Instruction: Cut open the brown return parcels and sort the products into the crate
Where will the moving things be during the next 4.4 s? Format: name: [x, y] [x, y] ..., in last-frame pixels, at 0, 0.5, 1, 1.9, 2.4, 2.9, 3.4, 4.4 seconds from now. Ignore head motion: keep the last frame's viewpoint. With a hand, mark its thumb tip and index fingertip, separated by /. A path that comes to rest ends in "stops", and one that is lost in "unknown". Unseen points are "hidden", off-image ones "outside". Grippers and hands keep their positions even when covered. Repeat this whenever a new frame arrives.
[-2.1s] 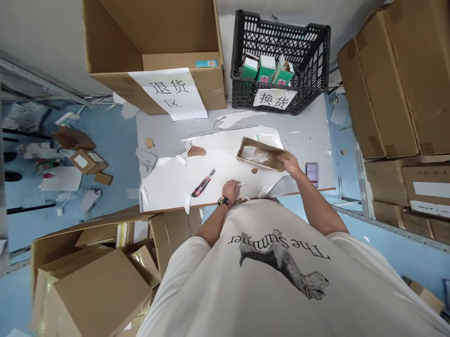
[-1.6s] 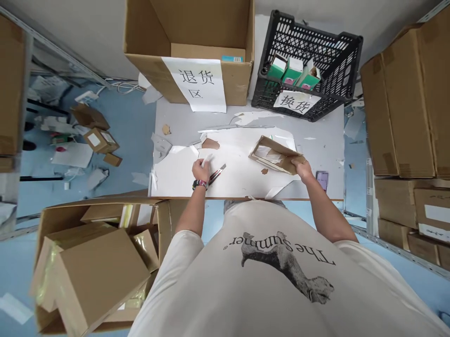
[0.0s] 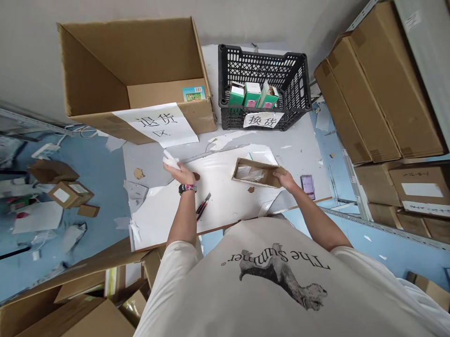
open small cardboard box: [258, 173] [263, 173] [245, 181] [237, 176] [238, 176] [238, 176] [237, 176] [242, 174]
right hand: [273, 173]/[274, 172] [273, 174]/[273, 171] [259, 177]/[258, 168] [266, 159]/[265, 155] [263, 159]/[261, 157] [252, 160]/[250, 156] [247, 155]/[243, 153] [254, 182]/[255, 174]

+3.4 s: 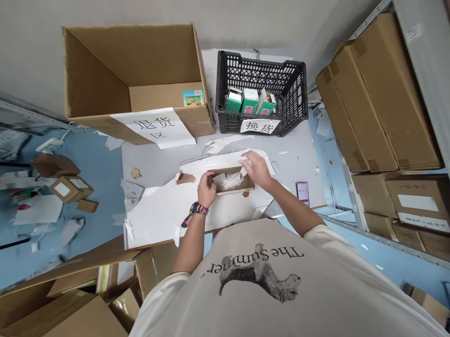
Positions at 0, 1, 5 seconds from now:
open small cardboard box: [231, 181] [237, 179] [237, 200]
left hand: [213, 185]/[214, 174] [201, 204]/[199, 196] [226, 198]/[230, 196]
right hand: [241, 161]/[238, 159] [248, 187]/[250, 180] unknown

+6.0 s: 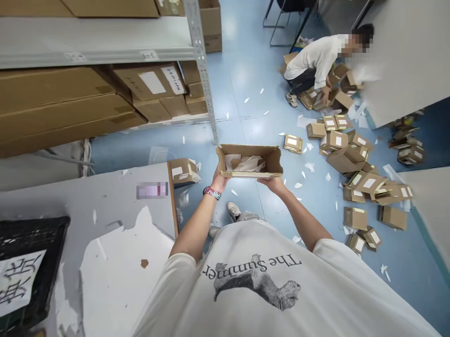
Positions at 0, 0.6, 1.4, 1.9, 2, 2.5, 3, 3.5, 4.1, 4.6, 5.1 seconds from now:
open small cardboard box: [249, 161] [280, 144] [250, 165] hidden hidden hidden hidden hidden hidden hidden hidden
left hand: [229, 165]/[227, 162] [257, 138]/[257, 137] [230, 143]/[231, 146] [143, 225]/[150, 216] [128, 259]/[137, 247] outside outside outside outside outside outside
right hand: [258, 176]/[263, 170] [280, 163]/[286, 156] [263, 165]/[277, 150] [163, 216]/[157, 204] [148, 244]/[142, 234] outside/[133, 331] outside outside outside outside outside

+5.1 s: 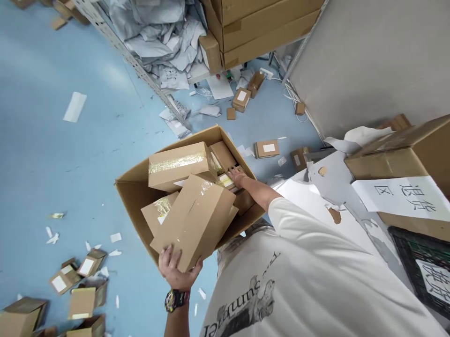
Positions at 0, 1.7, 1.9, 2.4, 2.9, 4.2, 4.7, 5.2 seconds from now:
flat brown taped parcel: [228, 180] [304, 192] [310, 192] [307, 199] stops
small brown taped parcel: [231, 216] [231, 216] [231, 216] [231, 216] [231, 216] [228, 209] [222, 214] [255, 207]
large brown taped parcel: [193, 221] [195, 212] [197, 211] [197, 211] [194, 213] [186, 223] stops
left hand: [200, 254]/[181, 253] [197, 238]/[189, 226] [197, 238]/[188, 229] [198, 238]/[188, 229] [186, 244]/[175, 231] [234, 225]/[231, 205] [223, 227]/[210, 210] [253, 221]/[240, 199]
right hand: [239, 187]/[226, 173] [307, 206]/[313, 184] [313, 204]/[313, 183] [310, 215]/[309, 198] [263, 211]/[256, 204] [234, 204]/[231, 202] [240, 210]/[235, 205] [267, 214]/[269, 203]

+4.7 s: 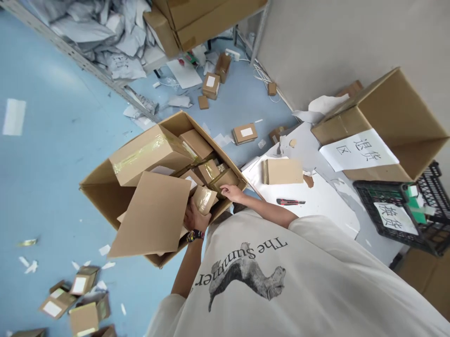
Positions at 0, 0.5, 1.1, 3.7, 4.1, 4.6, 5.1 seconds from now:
small brown taped parcel: [204, 199] [229, 183] [308, 192] [303, 190] stops
small yellow-taped parcel: hidden hidden hidden [222, 175] [217, 191] [254, 196] [276, 194]
large brown taped parcel: [151, 215] [151, 215] [151, 215] [168, 190] [171, 183] [184, 181] [178, 177]
left hand: [208, 211]/[192, 199] [232, 198]/[216, 181] [296, 205]/[302, 184] [166, 210]/[159, 194] [173, 202]/[169, 189] [233, 211]/[227, 181] [275, 213]/[257, 191]
right hand: [222, 193]/[217, 189] [246, 190]/[247, 180] [291, 210]/[290, 202] [221, 196]/[207, 193] [226, 204]/[205, 193] [258, 213]/[258, 186] [288, 222]/[284, 214]

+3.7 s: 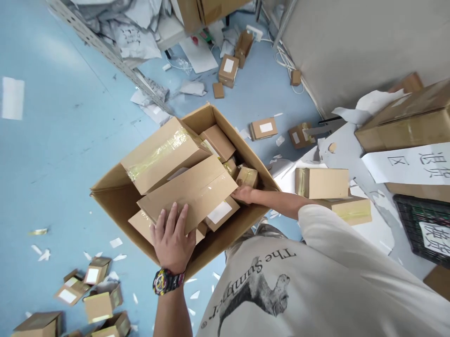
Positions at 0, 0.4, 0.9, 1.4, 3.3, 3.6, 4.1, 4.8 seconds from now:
flat brown taped parcel: [322, 183] [322, 183] [322, 183] [322, 183] [308, 174] [304, 171] [309, 175] [306, 172]
small yellow-taped parcel: [246, 179] [251, 204] [309, 221] [323, 213] [342, 223] [337, 220] [340, 221] [335, 210]
large brown taped parcel: [188, 194] [192, 189] [221, 196] [223, 190] stops
left hand: [193, 224]/[186, 206] [203, 217]/[198, 201] [278, 235]/[277, 201] [321, 235]/[302, 209] [296, 190]/[309, 165] [294, 189]/[303, 165] [305, 181]/[297, 167] [300, 176]/[301, 167]
right hand: [245, 202]/[229, 197] [259, 218]/[238, 206] [308, 239]/[319, 211] [335, 246]/[333, 238] [347, 228]/[349, 224] [343, 227]/[342, 223] [345, 228]/[344, 224] [337, 218]/[343, 211]

